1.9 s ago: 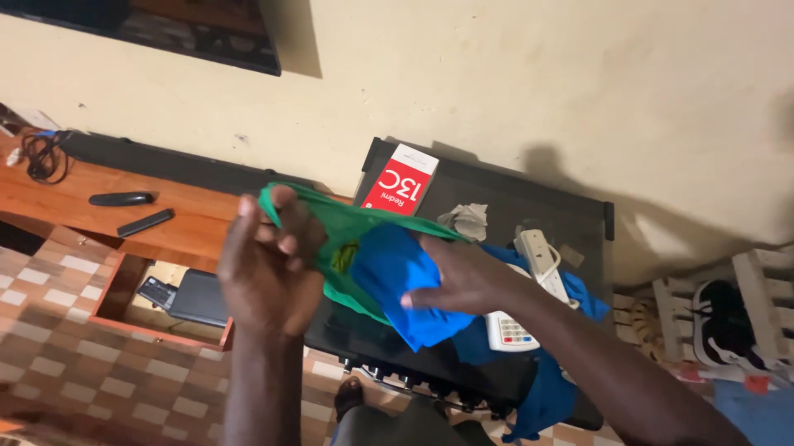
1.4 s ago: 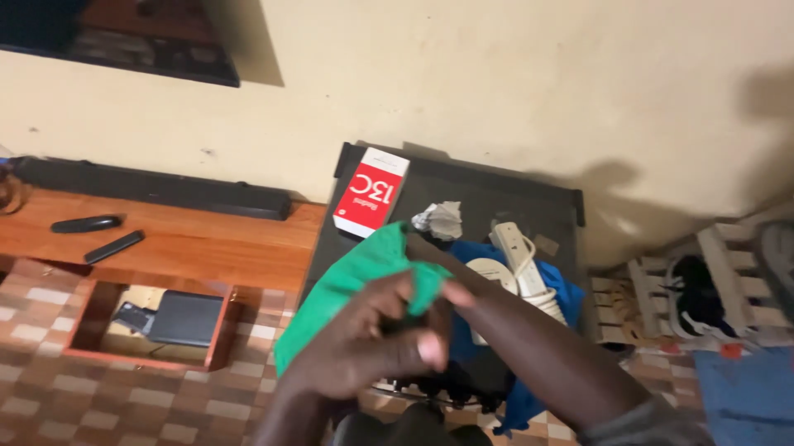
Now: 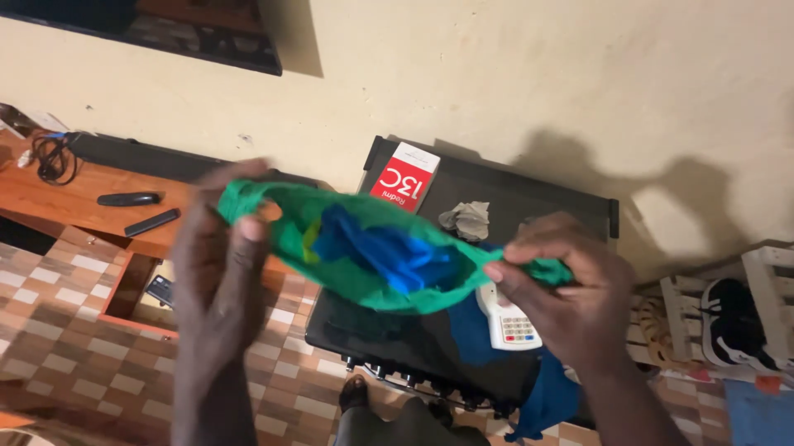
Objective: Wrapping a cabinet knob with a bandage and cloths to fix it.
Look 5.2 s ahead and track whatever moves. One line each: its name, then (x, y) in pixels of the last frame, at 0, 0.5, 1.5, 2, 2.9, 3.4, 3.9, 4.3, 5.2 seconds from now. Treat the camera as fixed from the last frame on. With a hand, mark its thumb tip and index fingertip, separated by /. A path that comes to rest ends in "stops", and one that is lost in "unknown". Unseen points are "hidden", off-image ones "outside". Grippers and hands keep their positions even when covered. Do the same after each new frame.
green fabric bag: (366, 254) (355, 281) (394, 312) (399, 322) (404, 331) (398, 326) (382, 340) (378, 354) (327, 326)
left hand: (287, 212)/(298, 206) (410, 302)/(409, 294) (388, 287)/(383, 280) (403, 292)/(399, 290) (407, 314)/(414, 295) (389, 306)/(382, 294) (378, 304)/(374, 291) (379, 298)/(376, 300) (329, 315)/(322, 302)
right hand: (485, 273)/(498, 267) (394, 317)/(387, 274) (416, 259)/(397, 274) (418, 250)/(402, 254) (380, 304)/(400, 292) (405, 287)/(406, 280) (389, 303)/(392, 288) (394, 289)/(395, 285) (340, 317)/(338, 290)

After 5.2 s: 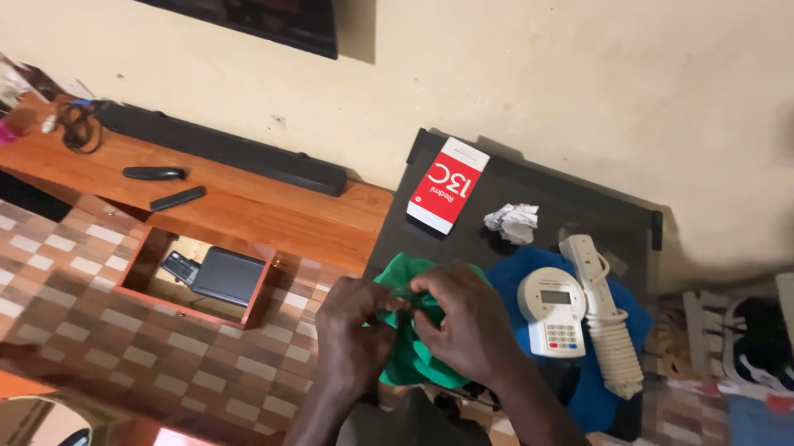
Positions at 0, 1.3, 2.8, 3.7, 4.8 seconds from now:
green fabric bag: (416, 328) (452, 284) (313, 275) stops
left hand: (400, 314)/(396, 301) (431, 300)/(425, 295) (179, 359)/(181, 356) (196, 356)/(204, 355) (190, 298)/(191, 300)
right hand: (417, 318)/(417, 291) (472, 280)/(478, 291) (182, 313)/(180, 286) (215, 314)/(217, 309) (234, 260)/(236, 248)

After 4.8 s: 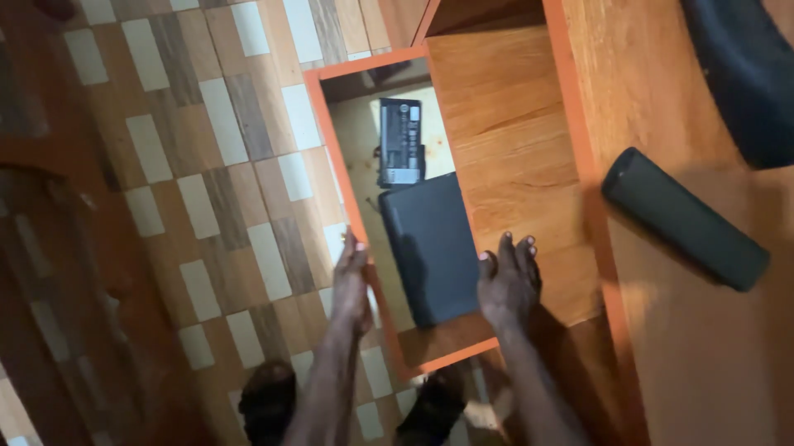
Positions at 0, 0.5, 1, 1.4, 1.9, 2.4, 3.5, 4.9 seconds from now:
wooden drawer: (403, 217) (440, 187) (451, 179) (455, 221) stops
left hand: (363, 245)/(354, 227) (467, 222)/(451, 202) (481, 218)/(468, 194) (465, 274)/(455, 253) unknown
right hand: (485, 255)/(507, 232) (486, 258)/(508, 234) (487, 259)/(511, 237) (479, 293)/(479, 286) unknown

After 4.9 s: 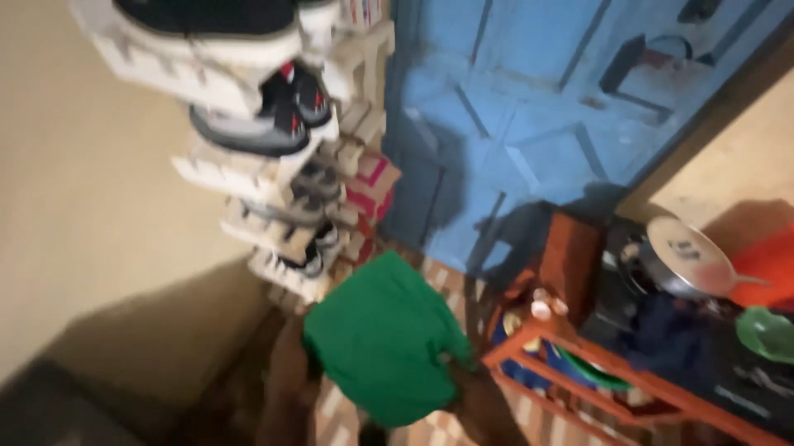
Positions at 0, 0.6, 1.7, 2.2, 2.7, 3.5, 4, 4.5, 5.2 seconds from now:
green fabric bag: (387, 337) (446, 173) (353, 105) (375, 63) hidden hidden hidden hidden hidden
white bandage strip: hidden hidden (396, 38) (411, 47) (330, 347) outside outside outside outside
left hand: (303, 317)/(320, 312) (354, 172)/(353, 164) (428, 57)/(422, 61) (414, 151)/(391, 146) (351, 356)/(317, 346) outside outside outside outside
right hand: (449, 357)/(441, 345) (470, 193)/(466, 192) (380, 82)/(365, 93) (416, 30)/(402, 27) (308, 332)/(306, 349) outside outside unknown

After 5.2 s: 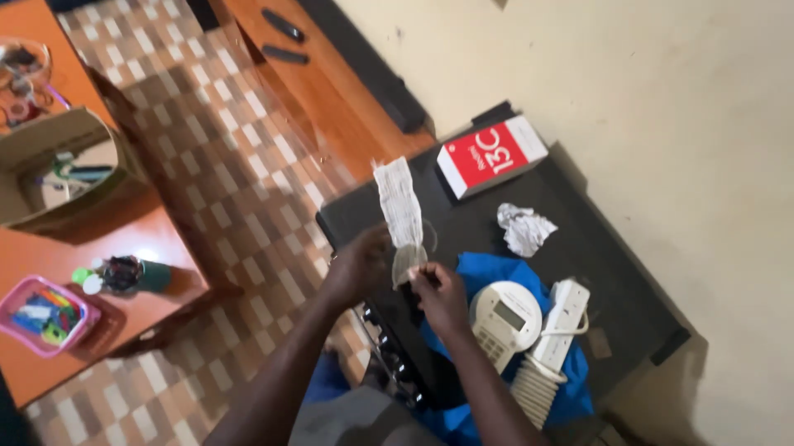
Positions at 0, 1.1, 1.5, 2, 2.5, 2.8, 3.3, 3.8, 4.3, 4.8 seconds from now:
white bandage strip: (401, 221) (387, 224) (384, 233) (383, 236) (383, 242) (379, 238) (384, 249) (383, 252) (384, 250) (378, 219)
left hand: (383, 257)/(374, 220) (394, 277)/(385, 284) (400, 258)/(406, 271) (383, 268)/(373, 267) (380, 275)/(368, 266) (379, 272)/(368, 269) (369, 271)/(379, 282) (365, 240)/(363, 223) (387, 195)/(383, 167) (374, 307)/(389, 259)
right hand: (418, 274)/(417, 273) (407, 272)/(413, 272) (417, 269)/(412, 264) (422, 263)/(402, 269) (416, 262)/(387, 266) (416, 262)/(406, 265) (415, 274)/(407, 282) (384, 313)/(394, 294) (383, 312)/(410, 283) (404, 275)/(399, 272)

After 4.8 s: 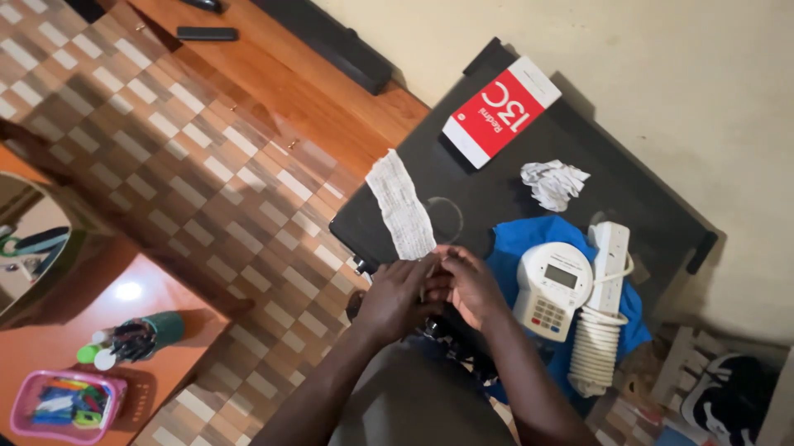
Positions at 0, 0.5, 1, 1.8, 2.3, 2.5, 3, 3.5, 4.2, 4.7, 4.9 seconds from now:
left hand: (432, 306)/(434, 252) (434, 274)/(444, 247) (417, 283)/(423, 257) (424, 294)/(424, 282) (418, 282)/(413, 268) (420, 278)/(404, 257) (422, 300)/(422, 281) (413, 280)/(414, 279) (414, 278)/(416, 269) (411, 274)/(401, 273) (417, 283)/(412, 274)
right hand: (445, 258)/(434, 254) (443, 276)/(442, 252) (449, 274)/(449, 269) (437, 294)/(437, 268) (443, 276)/(444, 273) (439, 274)/(444, 272) (441, 275)/(446, 264) (445, 277)/(445, 273) (439, 280)/(433, 261) (436, 266)/(441, 265) (442, 266)/(444, 259)

